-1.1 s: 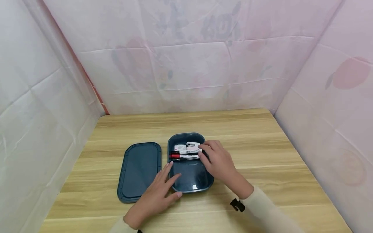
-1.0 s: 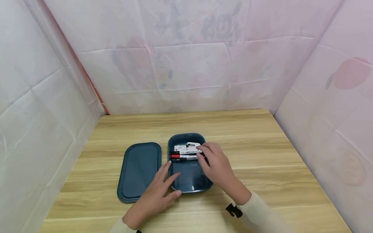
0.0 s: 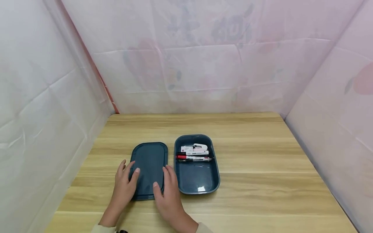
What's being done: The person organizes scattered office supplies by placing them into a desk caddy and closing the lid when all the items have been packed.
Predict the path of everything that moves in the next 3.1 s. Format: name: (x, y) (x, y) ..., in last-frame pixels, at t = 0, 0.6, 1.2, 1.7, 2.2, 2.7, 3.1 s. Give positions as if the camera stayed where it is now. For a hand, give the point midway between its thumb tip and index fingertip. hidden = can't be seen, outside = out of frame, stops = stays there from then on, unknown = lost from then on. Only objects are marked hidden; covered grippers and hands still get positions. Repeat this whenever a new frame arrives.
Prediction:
dark blue plastic lid: (147, 171) (147, 171) (147, 171) (147, 170) (145, 168) (145, 163) (159, 159)
left hand: (139, 167) (134, 165) (126, 165) (128, 165) (126, 164) (125, 160) (140, 156)
right hand: (161, 175) (163, 176) (164, 175) (165, 175) (165, 174) (166, 171) (179, 170)

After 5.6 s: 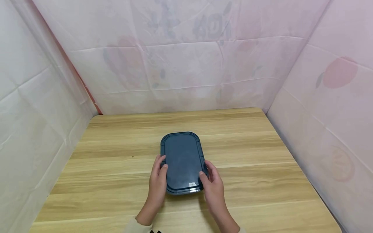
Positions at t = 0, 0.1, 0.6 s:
left hand: (168, 161) (168, 161) (157, 145)
right hand: (207, 167) (208, 167) (215, 167)

